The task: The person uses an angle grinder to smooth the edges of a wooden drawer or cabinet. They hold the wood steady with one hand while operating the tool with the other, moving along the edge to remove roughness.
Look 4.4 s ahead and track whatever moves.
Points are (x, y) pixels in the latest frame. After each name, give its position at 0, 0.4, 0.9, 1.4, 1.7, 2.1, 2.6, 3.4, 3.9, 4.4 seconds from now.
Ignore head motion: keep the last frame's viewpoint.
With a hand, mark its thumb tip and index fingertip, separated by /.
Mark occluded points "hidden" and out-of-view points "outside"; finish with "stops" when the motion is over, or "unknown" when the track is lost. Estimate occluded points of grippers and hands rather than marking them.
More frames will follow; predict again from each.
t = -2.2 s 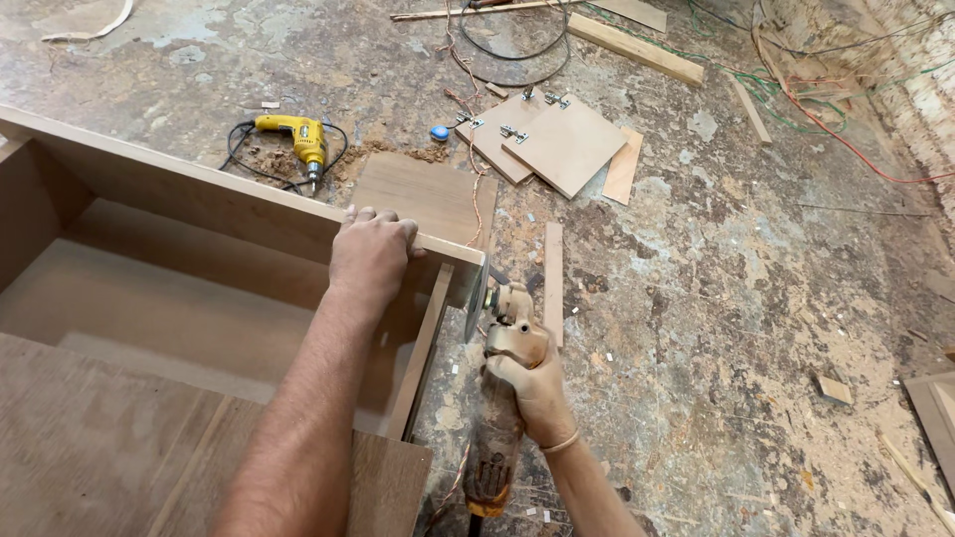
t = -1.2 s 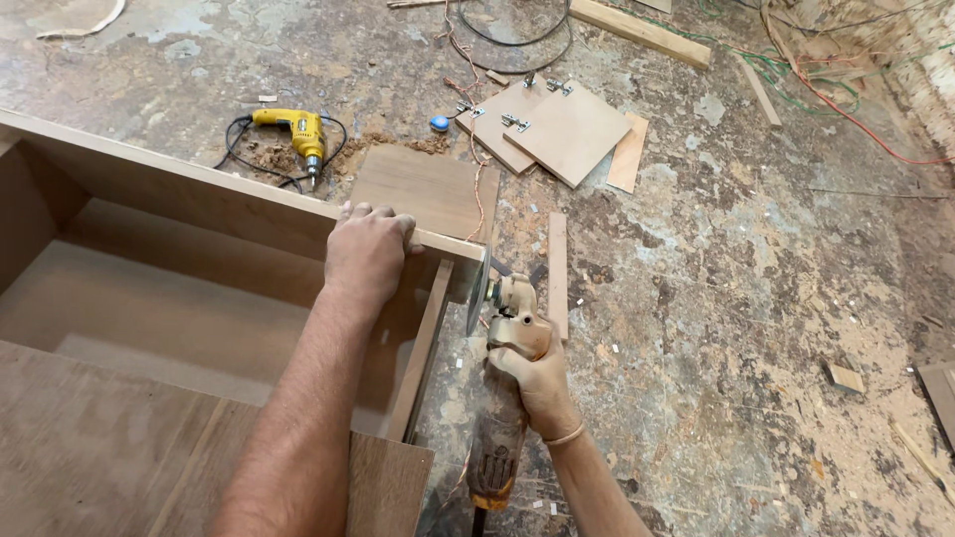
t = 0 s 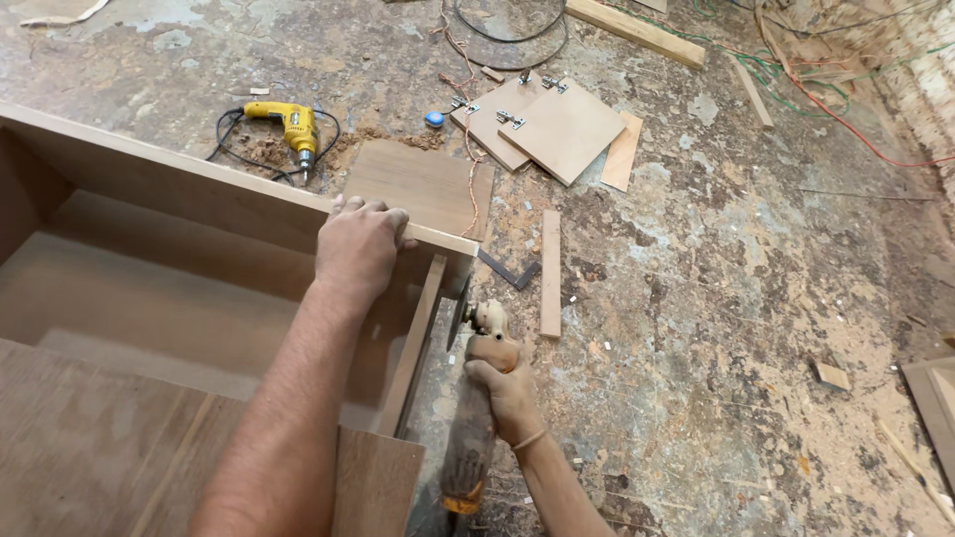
angle grinder: (475, 406) (489, 410) (498, 404) (503, 401) (514, 378) (524, 364) (505, 393) (522, 375) (521, 360) (516, 336)
wooden drawer: (206, 279) (211, 278) (219, 272) (222, 269) (223, 266) (221, 263) (215, 273) (231, 265) (223, 268) (218, 260)
left hand: (413, 237)/(400, 228) (417, 235)/(403, 222) (429, 235)/(413, 221) (437, 235)/(420, 220) (441, 233)/(426, 219) (436, 230)/(416, 223) (430, 237)/(414, 226) (450, 235)/(431, 217) (425, 220)/(424, 220) (411, 232)/(403, 217)
right hand: (471, 365)/(493, 346) (484, 373)/(490, 360) (492, 365)/(496, 351) (498, 364)/(502, 350) (509, 344)/(511, 327) (524, 332)/(533, 310) (501, 358)/(503, 345) (521, 333)/(517, 316) (521, 320)/(521, 301) (518, 293)/(524, 275)

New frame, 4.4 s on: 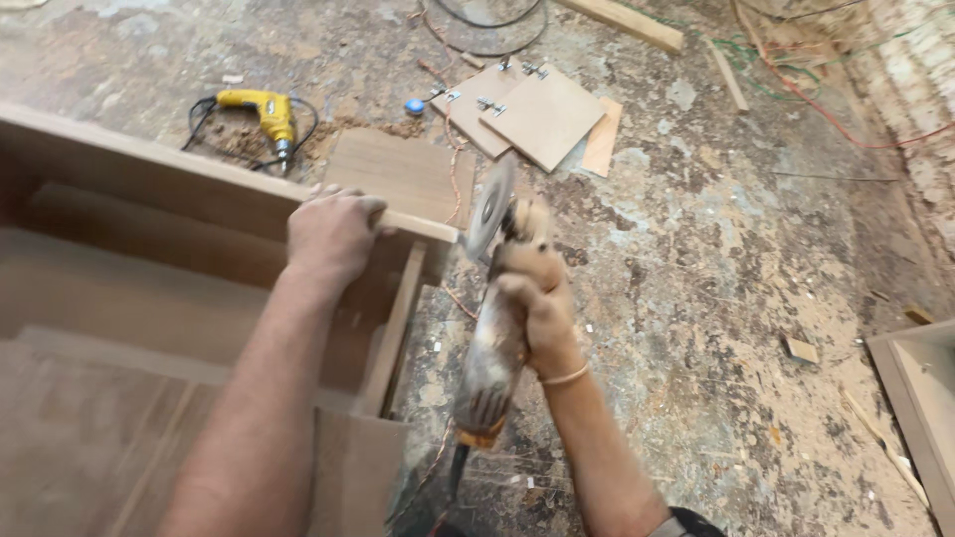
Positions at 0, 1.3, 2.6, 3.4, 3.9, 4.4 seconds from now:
angle grinder: (500, 325) (455, 389) (447, 412) (443, 415) (459, 388) (450, 396)
wooden drawer: (194, 257) (172, 289) (173, 293) (175, 293) (178, 286) (180, 285)
left hand: (392, 224)/(384, 210) (375, 238)/(359, 217) (364, 243)/(349, 219) (371, 242)/(354, 220) stops
right hand: (501, 283)/(506, 265) (443, 353)/(475, 323) (438, 373)/(454, 362) (432, 375)/(447, 355) (448, 350)/(480, 312) (440, 359)/(465, 338)

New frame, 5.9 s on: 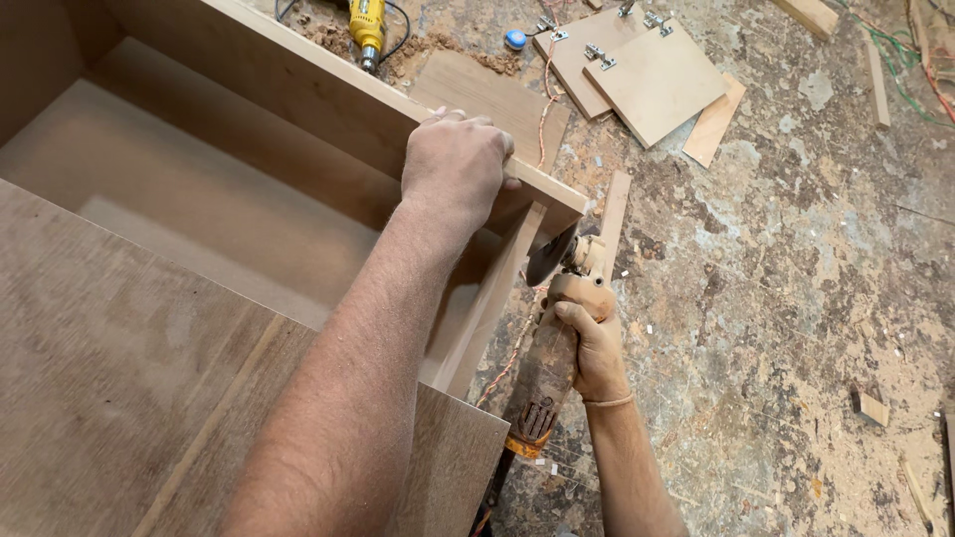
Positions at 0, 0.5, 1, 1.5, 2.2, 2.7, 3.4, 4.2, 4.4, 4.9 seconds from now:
angle grinder: (555, 346) (581, 321) (609, 304) (552, 354) (556, 356) (542, 362) (544, 364) (535, 370) (521, 375) (540, 366)
right hand: (560, 308)/(565, 287) (591, 281)/(603, 258) (622, 261)/(628, 239) (556, 316)/(565, 294) (566, 317)/(581, 294) (548, 319)/(554, 302) (547, 322)/(551, 304) (536, 332)/(542, 319) (524, 336)/(530, 321) (547, 330)/(562, 308)

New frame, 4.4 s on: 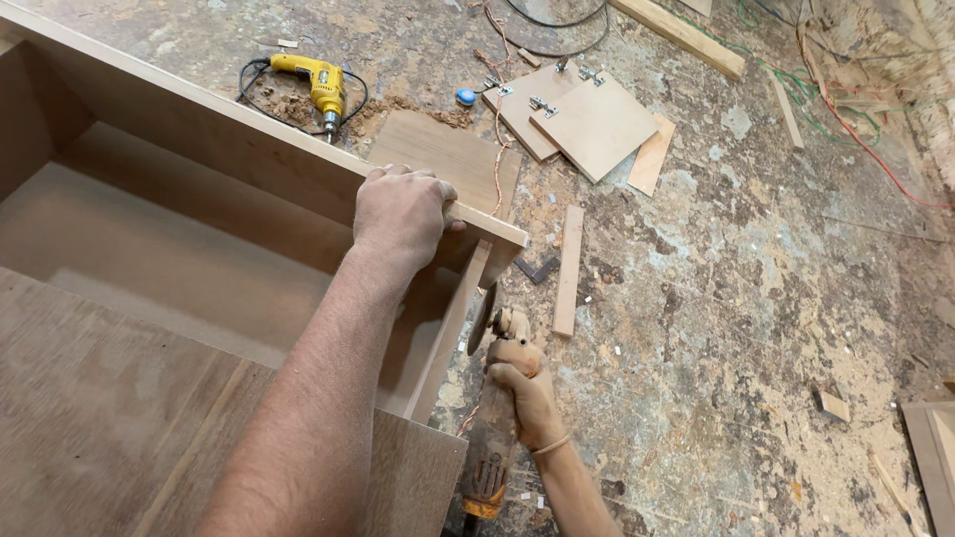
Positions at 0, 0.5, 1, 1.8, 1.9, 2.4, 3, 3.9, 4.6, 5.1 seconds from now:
angle grinder: (497, 409) (513, 397) (506, 403) (625, 398) (633, 407) (644, 417) (651, 410) (670, 390) (695, 444) (672, 413)
wooden drawer: (231, 231) (237, 229) (236, 230) (229, 209) (223, 212) (111, 251) (93, 255) (164, 246) (143, 213) (159, 191)
left hand: (463, 226)/(449, 205) (467, 227)/(447, 211) (467, 226)/(446, 211) (472, 195)/(425, 195) (463, 197)/(410, 202) (397, 329)/(337, 309) (402, 363)/(343, 364) (433, 338)/(382, 340) (419, 316)/(397, 289) (429, 270)/(406, 253)
right hand: (496, 369)/(501, 354) (516, 360)/(529, 337) (506, 366)/(512, 350) (637, 359)/(639, 329) (647, 370)/(643, 344) (663, 373)/(642, 357) (674, 373)/(644, 363) (691, 354)/(662, 339) (729, 405)/(713, 375) (710, 375)/(678, 353)

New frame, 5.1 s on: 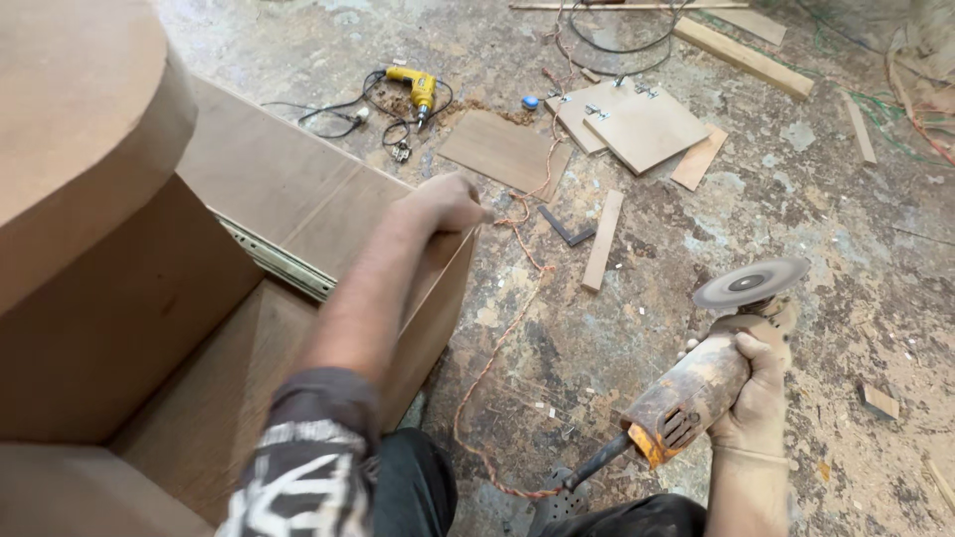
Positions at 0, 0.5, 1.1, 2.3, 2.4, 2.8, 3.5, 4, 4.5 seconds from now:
angle grinder: (706, 380) (709, 386) (662, 405) (594, 338) (593, 328) (571, 312) (564, 302) (570, 300) (573, 292)
wooden drawer: (313, 137) (288, 132) (254, 213) (335, 170) (336, 170) (349, 179) (363, 191) (364, 194) (368, 199)
left hand: (491, 221)/(475, 212) (461, 221)/(448, 222) (369, 295)/(356, 273) (484, 155)/(479, 130) (487, 151)/(482, 130) (502, 160)/(500, 135) (527, 164)/(520, 138) (532, 166)/(523, 144) (533, 167)/(524, 147)
right hand: (745, 342)/(716, 326) (750, 348)/(718, 333) (671, 362)/(652, 354) (605, 306)/(600, 300) (603, 294)/(599, 288) (575, 281)/(578, 274) (568, 271)/(569, 265) (575, 266)/(573, 258) (579, 260)/(575, 253)

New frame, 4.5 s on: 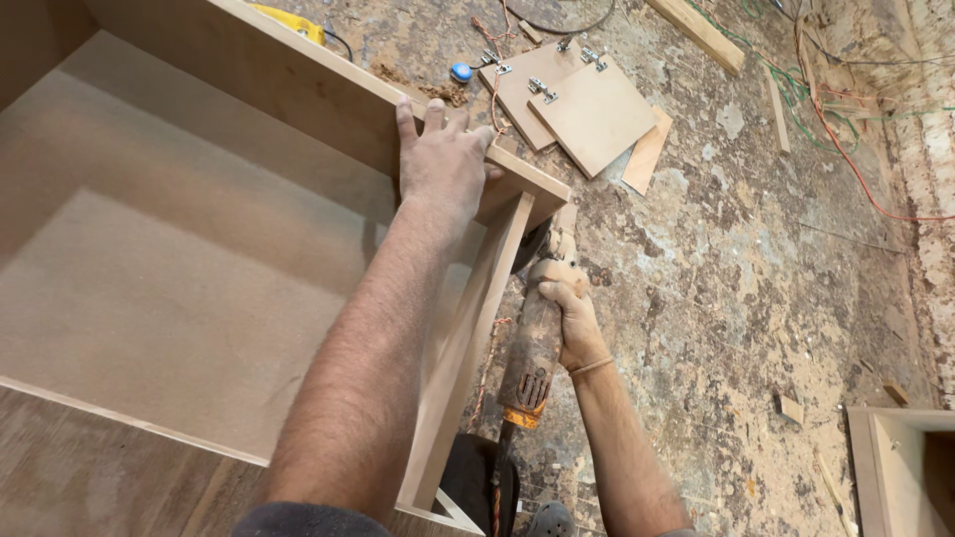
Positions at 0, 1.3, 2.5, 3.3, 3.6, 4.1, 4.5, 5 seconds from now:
angle grinder: (539, 325) (582, 293) (528, 333) (545, 317) (557, 311) (572, 297) (569, 303) (525, 346)
wooden drawer: (254, 224) (254, 219) (250, 223) (256, 221) (252, 220) (248, 220) (239, 210) (220, 204)
left hand: (494, 175)/(480, 144) (489, 173)/(475, 147) (488, 174)/(475, 144) (489, 176)/(475, 146) (485, 176)/(474, 148) (482, 174)/(469, 151) (474, 173)/(466, 144) (457, 176)/(447, 140)
right hand: (545, 288)/(538, 275) (595, 252)/(588, 234) (535, 294)/(530, 282) (554, 279)/(548, 266) (569, 271)/(564, 253) (586, 257)/(580, 236) (580, 262)/(579, 241) (527, 304)/(535, 289)

